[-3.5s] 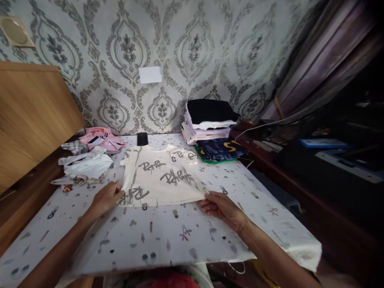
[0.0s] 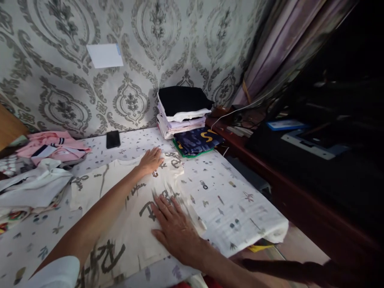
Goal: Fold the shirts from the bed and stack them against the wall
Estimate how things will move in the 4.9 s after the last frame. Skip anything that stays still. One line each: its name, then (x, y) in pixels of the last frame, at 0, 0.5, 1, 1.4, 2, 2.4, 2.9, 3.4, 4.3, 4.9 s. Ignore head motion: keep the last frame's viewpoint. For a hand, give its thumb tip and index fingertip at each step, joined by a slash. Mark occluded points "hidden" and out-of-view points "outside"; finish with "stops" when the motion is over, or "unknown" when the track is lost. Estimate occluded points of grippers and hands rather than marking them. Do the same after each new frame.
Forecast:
cream T-shirt with grey lettering: (135, 208) (133, 212) (131, 215) (137, 206) (126, 218) (124, 220) (122, 218) (125, 215) (124, 213) (129, 209)
left hand: (164, 160)/(163, 151) (170, 149)/(167, 143) (181, 192)/(184, 176) (171, 155)/(174, 152) (131, 162)/(132, 160) (132, 166)/(129, 163) (143, 163)/(145, 163) (157, 161)/(157, 152) (177, 286)/(188, 243) (84, 178)/(81, 178)
right hand: (152, 231)/(151, 206) (164, 234)/(161, 209) (189, 229)/(193, 205) (199, 220)/(202, 219) (176, 241)/(168, 247) (172, 243)/(162, 249) (172, 243)/(163, 247) (169, 247)/(161, 249) (191, 225)/(183, 220) outside

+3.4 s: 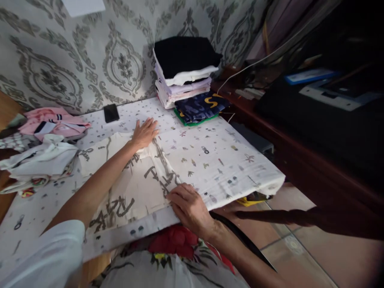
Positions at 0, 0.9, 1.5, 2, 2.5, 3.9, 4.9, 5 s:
cream T-shirt with grey lettering: (132, 179) (130, 176) (136, 175) (141, 172) (145, 172) (145, 171) (144, 170) (142, 170)
left hand: (158, 132)/(158, 124) (179, 224)/(190, 196) (90, 152)/(88, 152) (111, 129)/(107, 129) (130, 127)/(129, 131) (111, 137)/(111, 133) (112, 138)/(114, 137) (116, 141)/(117, 136)
right hand: (172, 199)/(166, 201) (192, 181)/(184, 179) (104, 242)/(98, 230) (128, 211)/(130, 209) (134, 211)/(132, 205) (128, 204)/(130, 205) (125, 225)/(120, 227) (133, 215)/(122, 214)

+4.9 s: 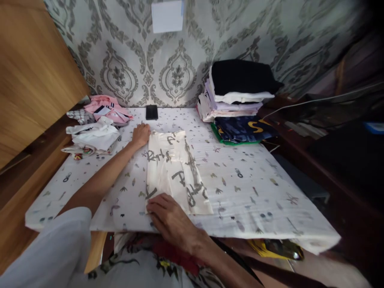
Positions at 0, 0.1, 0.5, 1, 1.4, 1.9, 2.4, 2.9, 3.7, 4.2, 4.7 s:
cream T-shirt with grey lettering: (173, 170) (172, 169) (172, 169) (173, 170) (174, 172) (173, 173) (175, 170) (174, 170) (172, 151) stops
left hand: (150, 132)/(151, 131) (153, 136)/(154, 131) (167, 195)/(172, 177) (161, 221)/(178, 202) (171, 170)/(177, 151) (171, 169)/(174, 151) (144, 209)/(162, 205) (149, 200)/(162, 201) (156, 151)/(155, 147) (157, 153)/(153, 149) (159, 141)/(159, 133)
right hand: (152, 213)/(146, 212) (163, 207)/(153, 202) (203, 191)/(196, 185) (201, 192)/(193, 187) (180, 166)/(174, 154) (176, 165)/(171, 154) (223, 209)/(208, 199) (211, 201)/(200, 199) (188, 144)/(188, 136) (193, 154)/(197, 143) (195, 157)/(187, 152)

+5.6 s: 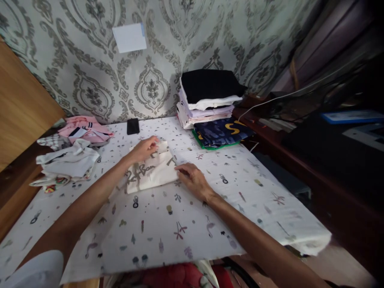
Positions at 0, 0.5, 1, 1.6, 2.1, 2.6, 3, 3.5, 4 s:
left hand: (157, 148)/(158, 145) (134, 162)/(128, 160) (131, 163)/(127, 161) (133, 172)/(131, 167) (152, 178)/(149, 161) (136, 188)/(143, 179) (122, 192)/(128, 190) (120, 167)/(119, 174) (121, 169)/(122, 171)
right hand: (179, 173)/(174, 170) (165, 170)/(163, 166) (169, 171)/(167, 167) (179, 174)/(174, 171) (159, 169)/(157, 157) (178, 182)/(168, 173) (178, 187)/(170, 184) (169, 156)/(171, 161) (167, 158)/(166, 152)

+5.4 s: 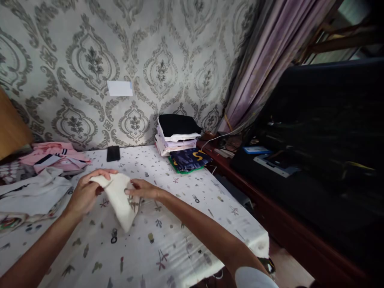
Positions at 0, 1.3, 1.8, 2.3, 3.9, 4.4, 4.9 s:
cream T-shirt with grey lettering: (120, 198) (189, 154) (186, 155) (192, 154) stops
pink polo shirt with navy trim: (55, 158) (55, 158) (55, 158) (55, 158) (141, 196) (143, 198) (133, 215)
left hand: (108, 179)/(108, 180) (137, 193)/(139, 196) (136, 194)/(137, 196) (119, 187)/(121, 187) (117, 180)/(123, 174) (131, 162)/(129, 159) (68, 234)/(57, 242)
right hand: (123, 191)/(123, 185) (193, 146)/(192, 146) (190, 149)/(194, 144) (182, 156)/(181, 156) (158, 193)/(154, 193) (163, 198)/(161, 193) (186, 213)/(177, 212)

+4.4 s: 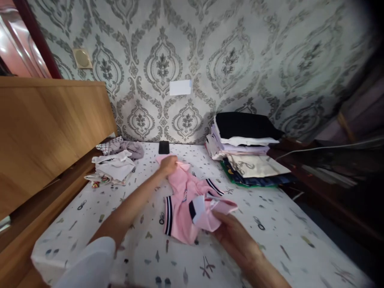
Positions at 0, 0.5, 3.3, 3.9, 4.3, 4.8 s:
pink polo shirt with navy trim: (189, 197) (182, 209) (171, 208) (171, 210) (174, 211) (177, 210)
left hand: (181, 159)/(179, 156) (134, 202)/(127, 205) (148, 178)/(148, 178) (176, 160)/(177, 158) (198, 156)/(199, 158) (196, 164)/(198, 162)
right hand: (215, 206)/(212, 199) (246, 235)/(231, 228) (232, 197)/(228, 190) (228, 186)/(226, 181) (234, 186)/(230, 186) (236, 188)/(233, 187)

